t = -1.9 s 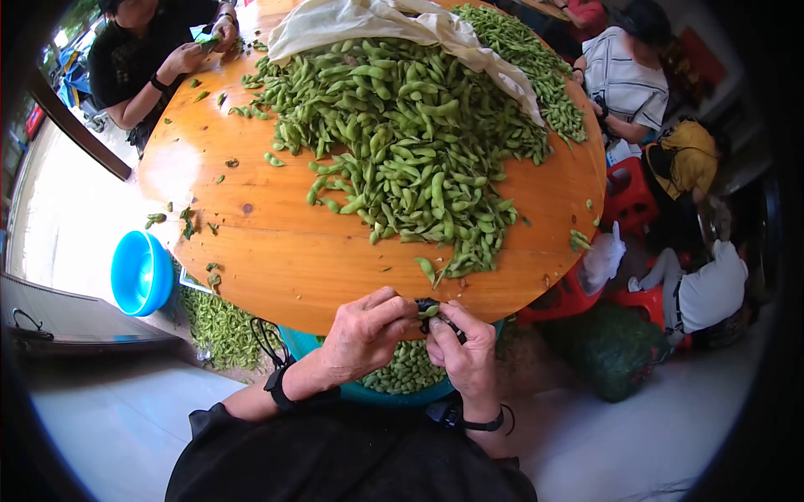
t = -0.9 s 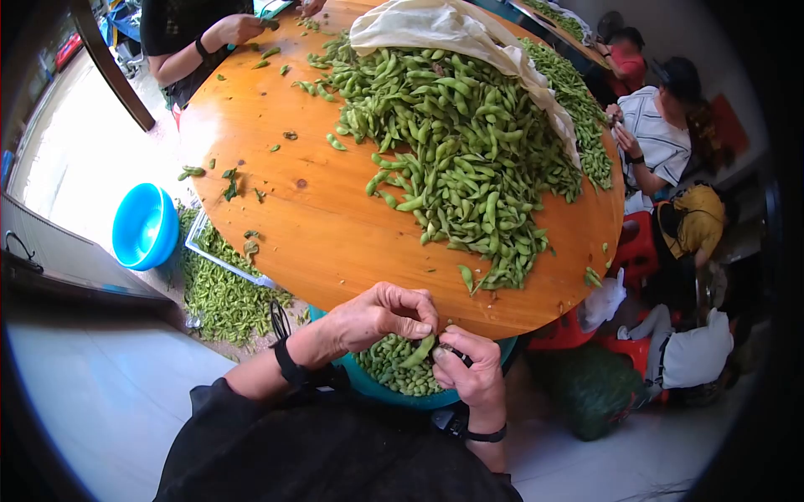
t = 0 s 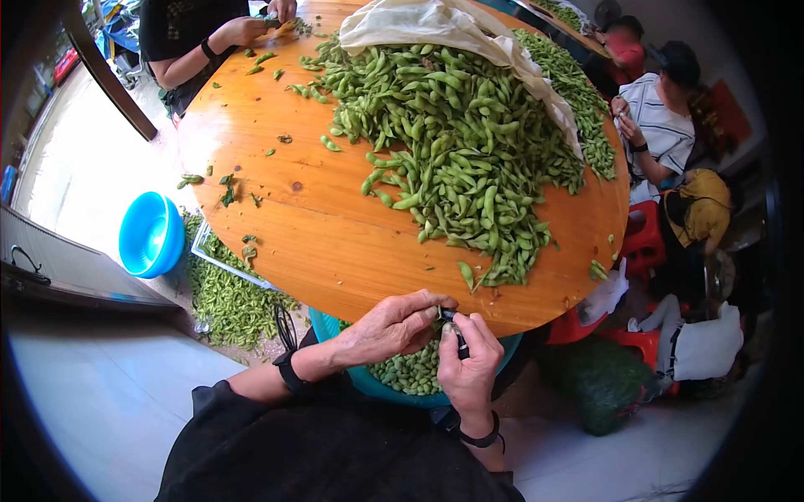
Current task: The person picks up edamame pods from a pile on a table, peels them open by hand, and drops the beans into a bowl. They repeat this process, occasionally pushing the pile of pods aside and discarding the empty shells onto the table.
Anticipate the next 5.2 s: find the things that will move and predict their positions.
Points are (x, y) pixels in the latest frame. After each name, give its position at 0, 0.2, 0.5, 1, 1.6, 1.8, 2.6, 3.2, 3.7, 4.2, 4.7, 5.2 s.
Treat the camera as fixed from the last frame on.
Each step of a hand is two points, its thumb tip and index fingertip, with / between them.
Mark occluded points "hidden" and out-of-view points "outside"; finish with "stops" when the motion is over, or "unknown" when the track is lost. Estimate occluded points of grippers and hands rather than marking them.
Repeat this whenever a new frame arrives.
small black shelling tool: (455, 329) (447, 321) (457, 310) (468, 304) (483, 302) (482, 307) (467, 306) (471, 306) (476, 321) (585, 370) (492, 310) (484, 311)
green edamame pod: (438, 314) (435, 306) (444, 298) (451, 290) (466, 296) (462, 293) (474, 296) (474, 306) (460, 305) (576, 350) hidden hidden
green edamame pod: (466, 274) (466, 274) (466, 274) (466, 274) (466, 274) (466, 274) (466, 274) (466, 274) (466, 274) (471, 268) (478, 301) (479, 310)
left hand: (435, 311)/(454, 310) (432, 306)/(454, 303) (442, 303)/(457, 291) (446, 291)/(463, 279) (460, 298)/(462, 312) (462, 300)/(467, 306) (458, 311)/(456, 314) (466, 321)/(459, 319) (456, 319)/(470, 304) (455, 285)/(478, 260) (475, 310)/(467, 307) (470, 317)/(467, 309)
right hand: (447, 329)/(449, 319) (444, 325)/(448, 310) (453, 315)/(459, 301) (461, 308)/(467, 294) (481, 306)/(473, 300) (471, 306)/(482, 294) (474, 320)/(463, 311) (474, 321)/(463, 311) (472, 324)/(473, 317) (585, 366)/(590, 358) (495, 318)/(481, 305) (486, 320)/(475, 309)

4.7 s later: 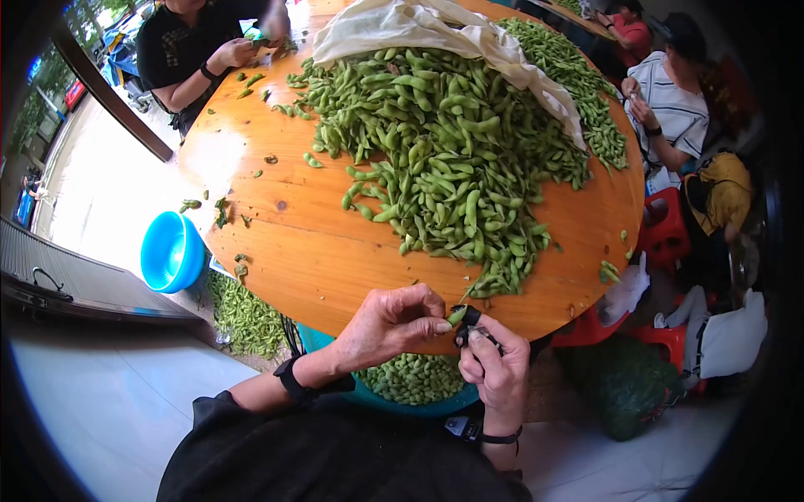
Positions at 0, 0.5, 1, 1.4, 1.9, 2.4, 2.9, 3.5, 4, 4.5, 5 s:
small black shelling tool: (471, 325) (463, 326) (465, 340) (452, 328) (470, 341) (571, 381) (510, 338) (448, 313) (451, 322) (447, 324) (443, 328)
green edamame pod: (456, 316) (458, 324) (449, 327) (440, 320) (443, 343) (552, 386) hidden hidden hidden hidden hidden
green edamame pod: hidden hidden hidden hidden hidden hidden hidden (455, 305) (451, 328) (439, 331) (437, 333)
left hand: (448, 327)/(441, 324) (445, 333)/(441, 325) (445, 339)/(446, 315) (432, 322)/(454, 310) (443, 339)/(457, 326) (363, 250)/(366, 229) (344, 204)/(342, 198) (420, 319)/(422, 318) (426, 329)/(428, 329) (423, 334)/(422, 321) (421, 320)/(421, 347)
right hand: (474, 335)/(461, 320) (466, 336)/(454, 324) (451, 343)/(450, 332) (448, 341)/(452, 323) (455, 350)/(461, 336) (559, 382)/(567, 374) (507, 346)/(507, 330) (444, 323)/(432, 312) (453, 333)/(443, 320) (444, 336)/(436, 327) (444, 334)/(430, 327)

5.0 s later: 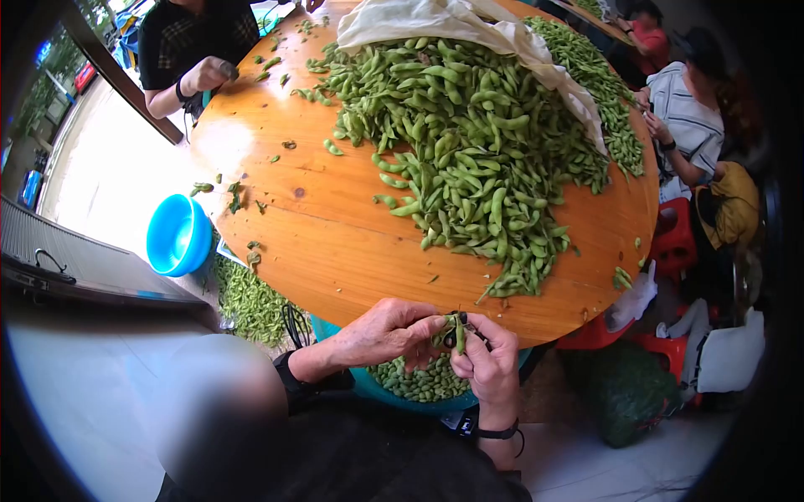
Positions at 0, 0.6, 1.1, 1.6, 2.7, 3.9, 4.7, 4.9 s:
small black shelling tool: (464, 326) (476, 321) (492, 335) (509, 337) (470, 337) (574, 374) (461, 319) (461, 326)
green edamame pod: (457, 331) (461, 326) (475, 329) (470, 321) (457, 325) hidden hidden hidden
handful of edamame pods: hidden hidden hidden hidden hidden (381, 160) (424, 247) (424, 247)
left hand: (443, 318)/(440, 345) (439, 333)/(456, 331) (468, 337)/(461, 336) (458, 327)/(459, 331) (459, 347)/(446, 345) (374, 169)/(387, 159) (445, 331)/(441, 326) (439, 339)/(433, 333)
right hand: (464, 333)/(450, 325) (475, 327)/(463, 319) (486, 343)/(492, 326) (501, 345)/(510, 328) (469, 345)/(460, 334) (571, 381)/(571, 365) (464, 331)/(450, 317) (461, 336)/(450, 319)

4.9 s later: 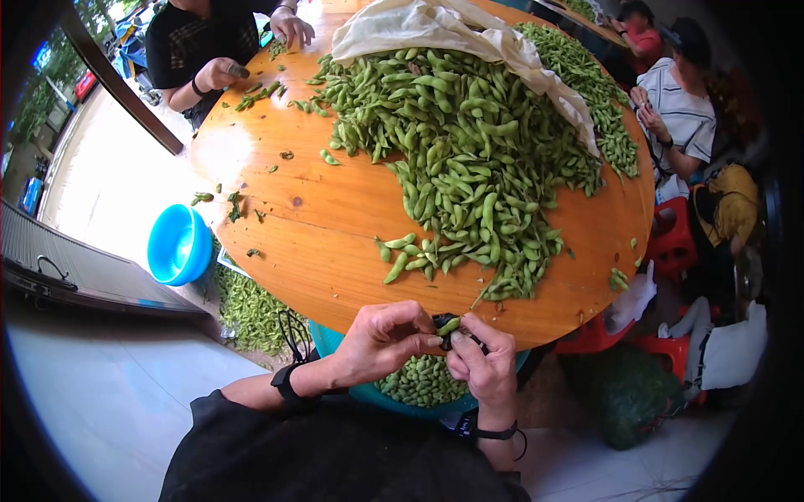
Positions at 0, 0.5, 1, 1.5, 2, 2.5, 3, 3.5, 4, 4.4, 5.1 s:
small black shelling tool: (455, 329) (463, 351) (468, 355) (453, 320) (464, 321) (466, 331) (573, 396) (465, 328) (465, 334) (467, 338) (467, 352)
green edamame pod: (448, 326) (445, 332) (446, 342) (440, 309) (447, 308) (444, 319) (551, 397) hidden hidden hidden hidden
green edamame pod: (396, 267) (396, 267) (396, 267) (396, 267) (396, 267) (396, 267) (396, 267) (443, 315) (454, 329) (460, 333) (453, 338)
left hand: (432, 341)/(427, 336) (453, 345)/(448, 322) (451, 353)/(440, 350) (435, 312)/(453, 309) (435, 303)/(445, 314) (440, 321)/(446, 329) (407, 313)/(412, 296) (430, 329)/(428, 320) (439, 345)/(435, 340) (442, 350)/(440, 345) (445, 348)/(447, 333)
right hand: (455, 339)/(444, 323) (452, 353)/(450, 338) (450, 358)/(450, 349) (443, 331)/(449, 314) (457, 326)/(461, 310) (456, 335)/(459, 323) (566, 404)/(563, 387) (462, 340)/(454, 323) (458, 339)/(450, 331) (465, 345)/(455, 337) (460, 354)/(459, 342)

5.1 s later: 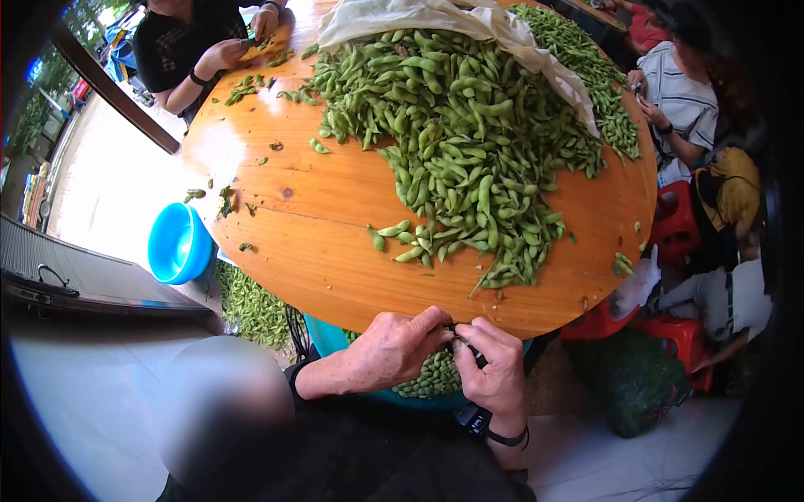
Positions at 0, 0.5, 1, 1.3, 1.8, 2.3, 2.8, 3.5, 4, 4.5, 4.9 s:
small black shelling tool: (466, 343) (475, 325) (459, 333) (455, 325) (469, 316) (474, 313) (473, 319) (475, 318) (587, 379) (506, 335) (459, 309)
green edamame pod: (450, 329) (446, 321) (435, 333) (433, 319) (444, 324) (464, 315) (454, 317) (463, 322) (572, 367) hidden hidden
green edamame pod: (378, 241) (378, 241) (378, 241) (378, 241) (378, 241) (378, 241) (378, 241) (378, 241) (378, 241) (415, 277) (446, 308)
left hand: (443, 339)/(444, 323) (431, 305)/(442, 304) (435, 314)/(445, 315) (432, 313)/(439, 307) (434, 308)/(445, 313) (439, 313)/(443, 319) (448, 330)/(445, 327) (432, 312)/(455, 314) (437, 387)/(453, 372) (403, 269)/(398, 259) (433, 320)/(431, 311)
right hand: (459, 345)/(457, 332) (452, 336)/(469, 314) (443, 341)/(453, 317) (436, 333)/(447, 315) (457, 328)/(454, 299) (463, 324)/(461, 297) (455, 335)/(460, 310) (460, 334)/(465, 313) (583, 382)/(590, 364) (503, 341)/(496, 322) (458, 323)/(447, 302)

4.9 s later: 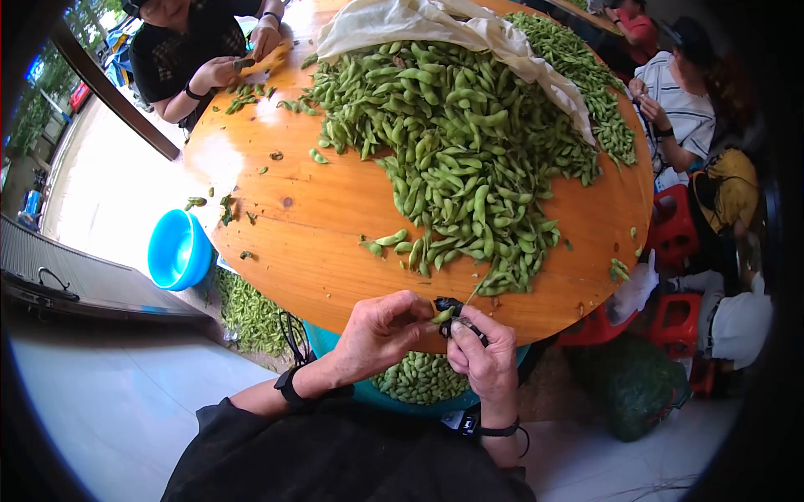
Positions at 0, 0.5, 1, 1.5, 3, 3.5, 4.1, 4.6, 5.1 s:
small black shelling tool: (455, 316) (461, 323) (457, 328) (454, 327) (462, 307) (460, 314) (460, 331) (466, 343) (456, 325)
green edamame pod: hidden hidden hidden hidden (451, 299) (451, 313) (449, 328) (446, 326) (442, 313)
left hand: (429, 327)/(428, 318) (441, 341)/(435, 338) (438, 320)/(444, 336) (431, 323)/(451, 317) (438, 318)/(436, 308) (433, 327)/(436, 317) (435, 338)/(433, 323) (449, 338)/(444, 321) (440, 316)/(459, 310)
right hand: (454, 330)/(443, 309) (464, 334)/(455, 318) (451, 338)/(453, 323) (449, 333)/(452, 320) (462, 318)/(451, 300) (454, 324)/(445, 308) (455, 335)/(450, 323) (457, 340)/(454, 327) (451, 333)/(454, 316)

